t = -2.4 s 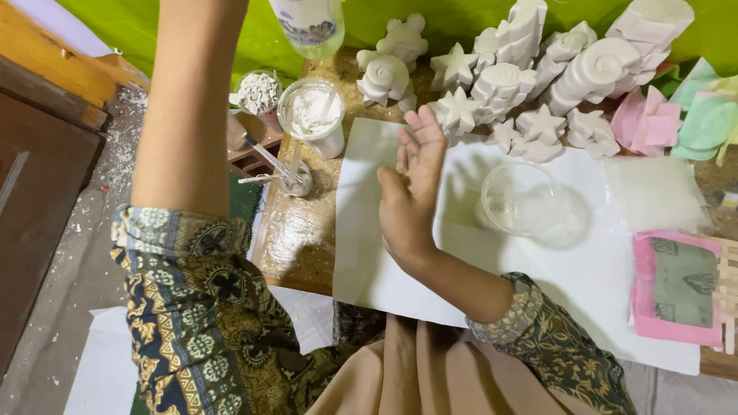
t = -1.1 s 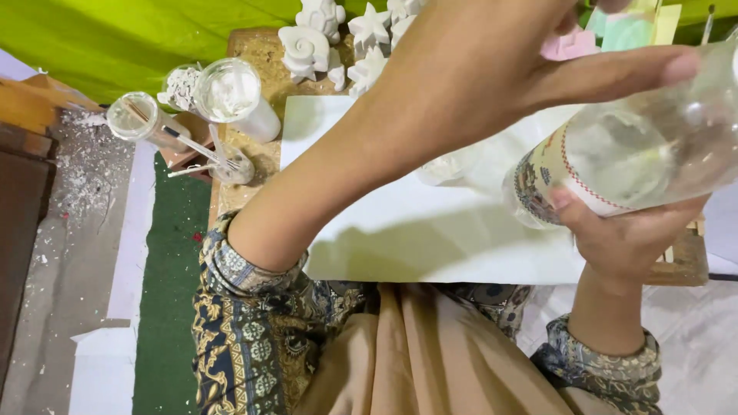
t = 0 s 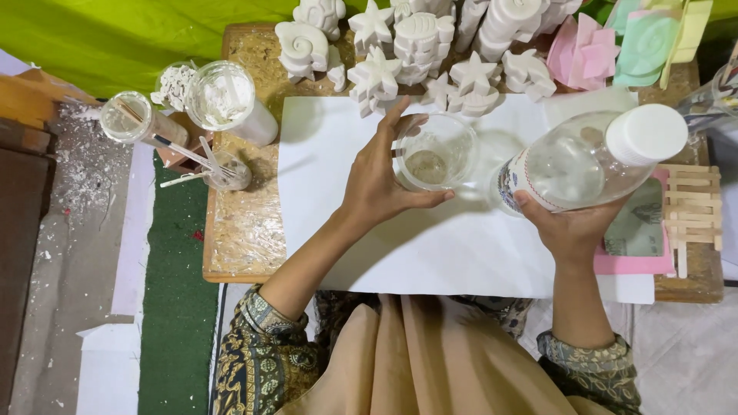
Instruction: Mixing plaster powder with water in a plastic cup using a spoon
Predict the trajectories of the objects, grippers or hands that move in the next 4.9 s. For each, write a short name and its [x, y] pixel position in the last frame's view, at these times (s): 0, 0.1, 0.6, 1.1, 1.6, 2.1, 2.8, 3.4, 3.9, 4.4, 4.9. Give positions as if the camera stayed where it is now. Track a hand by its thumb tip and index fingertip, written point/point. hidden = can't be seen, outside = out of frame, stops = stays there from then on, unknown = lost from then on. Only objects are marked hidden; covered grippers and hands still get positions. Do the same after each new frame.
clear plastic water bottle: [582, 164] [581, 164] [586, 166] [580, 167] [567, 171] [571, 169] [585, 165] [555, 174] [565, 178] stops
white bottle cap: [647, 135] [646, 136] [657, 144] [658, 142] [636, 145] [641, 144] [668, 140] [591, 134] [614, 133] [624, 130] [621, 128]
plaster-coated metal fork: [190, 154] [190, 154] [190, 154] [190, 154] [190, 154] [161, 143] [371, 202] [371, 200] [375, 201] [388, 147] [417, 133]
left hand: [451, 197]/[405, 99] [450, 197]/[406, 100] [346, 204]/[308, 150] [212, 148]/[201, 144] [145, 142]/[137, 127] [123, 131]/[128, 130] [400, 231]/[401, 241] [422, 236]/[420, 237] [400, 243]/[401, 237] [375, 148]/[366, 137] [413, 123]/[409, 110]
right hand: [523, 188]/[649, 156] [523, 188]/[640, 154] [528, 193]/[629, 161] [527, 194]/[620, 156] [526, 190]/[609, 151] [532, 189]/[627, 161] [533, 192]/[625, 160] [515, 214]/[605, 141] [524, 211]/[608, 152] [525, 207]/[597, 147] [526, 209]/[603, 148]

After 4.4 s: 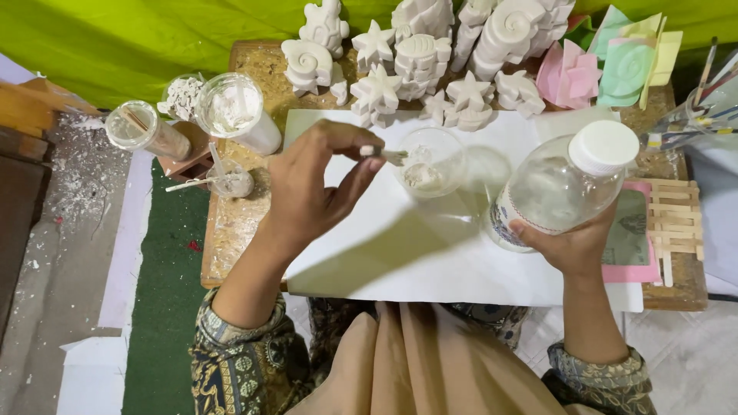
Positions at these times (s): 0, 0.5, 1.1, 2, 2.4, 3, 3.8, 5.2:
clear plastic water bottle: [556, 189] [556, 187] [510, 218] [516, 212] [519, 204] [532, 186] [528, 181] [520, 176]
white bottle cap: [604, 146] [602, 145] [492, 189] [493, 178] [460, 138] [310, 163] [302, 170] [300, 171]
plaster-coated metal fork: [390, 156] [414, 146] [408, 145] [396, 144] stops
left hand: [378, 157]/[370, 147] [411, 136]/[408, 125] [481, 218]/[521, 169] [479, 190]/[515, 170] [479, 170]/[460, 115] [293, 169]/[314, 147] [284, 179]/[307, 154] [283, 181]/[306, 156]
right hand: [517, 218]/[581, 162] [517, 220]/[587, 163] [494, 266]/[531, 172] [493, 254]/[536, 168] [500, 249]/[544, 160] [531, 237]/[550, 138] [540, 228]/[545, 135] [537, 214]/[533, 130]

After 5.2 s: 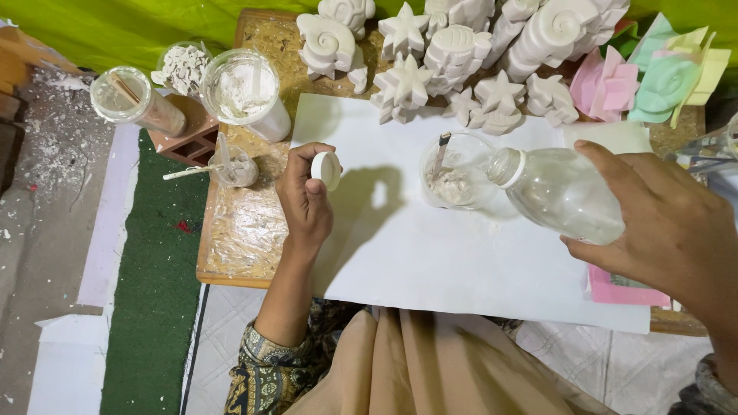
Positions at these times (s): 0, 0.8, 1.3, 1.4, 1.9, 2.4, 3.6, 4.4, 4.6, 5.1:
clear plastic water bottle: [559, 194] [559, 193] [559, 193] [558, 192] [596, 168] [637, 150] [310, 186] [320, 176] [318, 179] [301, 163]
white bottle cap: [326, 171] [327, 170] [338, 168] [351, 164] [373, 174] [373, 165] [267, 176] [289, 152] [289, 161] [269, 135]
left hand: [311, 184]/[331, 153] [312, 184]/[330, 153] [329, 174]/[341, 150] [345, 166]/[351, 149] [364, 171]/[375, 161] [367, 166]/[370, 148] [265, 207]/[282, 139] [300, 175]/[287, 127] [308, 187]/[290, 123] [295, 154]/[256, 110]
right hand: [572, 234]/[584, 147] [573, 233]/[584, 147] [572, 233]/[582, 145] [571, 233]/[581, 145] [559, 219]/[632, 121] [579, 179]/[676, 147] [296, 230]/[334, 139] [299, 221]/[332, 127] [297, 221]/[333, 130] [280, 208]/[321, 120]

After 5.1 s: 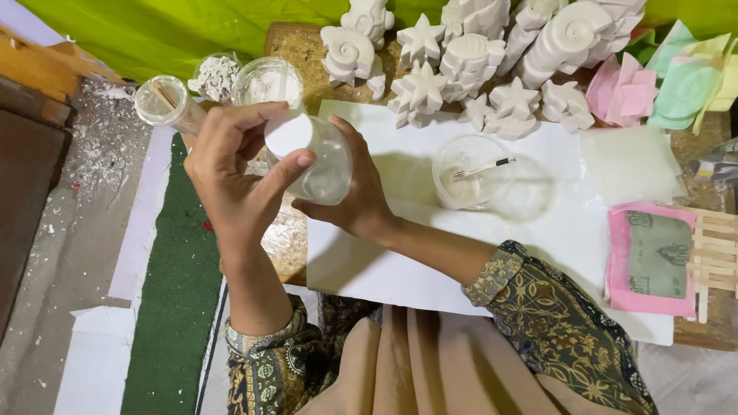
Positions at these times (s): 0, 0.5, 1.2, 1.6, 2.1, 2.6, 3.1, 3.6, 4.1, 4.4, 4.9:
clear plastic mixing cup: [472, 173] [472, 173] [472, 173] [480, 180] [482, 193] [478, 193] [480, 191] [484, 188] stops
plaster-coated metal fork: [483, 168] [483, 168] [480, 173] [489, 173] [492, 182] [480, 183] [485, 193] [498, 191] [490, 168] [487, 188] [496, 179]
left hand: [311, 151]/[278, 112] [311, 159]/[281, 116] [463, 228]/[415, 177] [492, 219]/[483, 147] [493, 219]/[483, 157] [487, 210]/[482, 160] [484, 206]/[482, 160] [482, 201]/[482, 157] [488, 188]/[486, 149] stops
right hand: [297, 205]/[337, 124] [297, 207]/[335, 124] [495, 171]/[488, 160] [501, 180]/[514, 173] [548, 200]/[520, 199] [501, 173]/[492, 184] [511, 184]/[503, 199] [515, 180]/[505, 187] [518, 167]/[516, 183] [511, 182]/[512, 194] [523, 174]/[522, 185]

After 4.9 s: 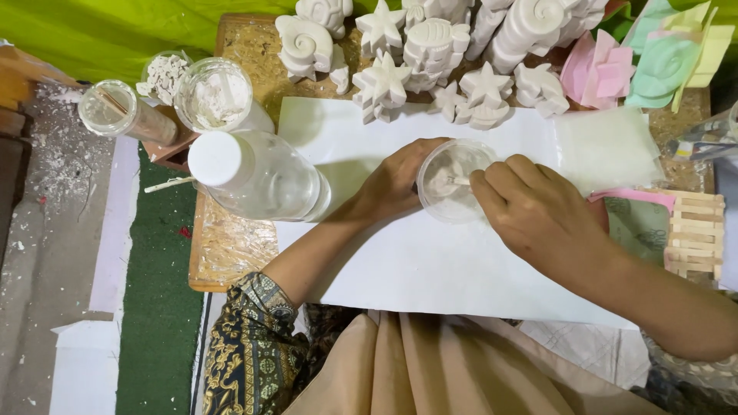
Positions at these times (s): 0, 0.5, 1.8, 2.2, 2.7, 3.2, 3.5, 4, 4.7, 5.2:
plaster-coated metal fork: [459, 181] [456, 175] [451, 166] [456, 176] [453, 167] [456, 162] [455, 178] [440, 171] [439, 181] [448, 171]
right hand: [490, 171]/[490, 182] [490, 172]/[494, 198] [489, 167]/[479, 180] [492, 173]/[477, 173] [483, 163]/[477, 177] [493, 161]/[478, 165] [489, 170]/[480, 176] [474, 170]/[456, 179] [469, 174]/[453, 181] [482, 167]/[466, 174]

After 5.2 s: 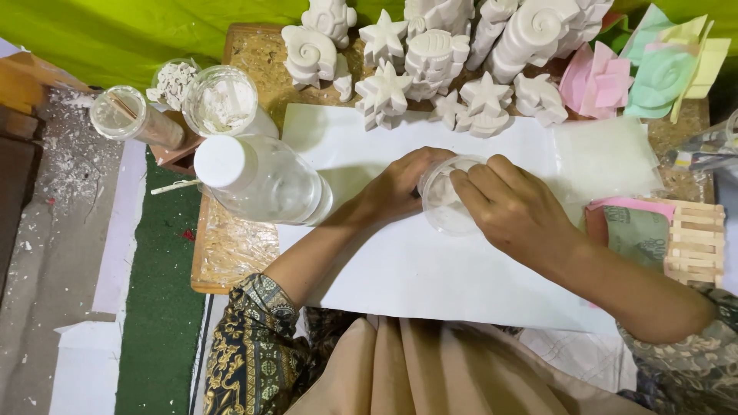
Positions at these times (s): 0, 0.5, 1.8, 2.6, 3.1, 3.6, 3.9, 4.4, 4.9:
plaster-coated metal fork: [446, 176] [456, 184] [453, 189] [453, 188] [447, 169] [447, 188] [444, 168] [446, 181] [450, 186]
right hand: [479, 173]/[464, 179] [492, 187]/[480, 189] [487, 180]/[482, 195] [491, 182]/[489, 206] [478, 172]/[472, 178] [480, 183]/[465, 185] [481, 173]/[466, 171] [481, 183]/[470, 186] [482, 185]/[482, 203]

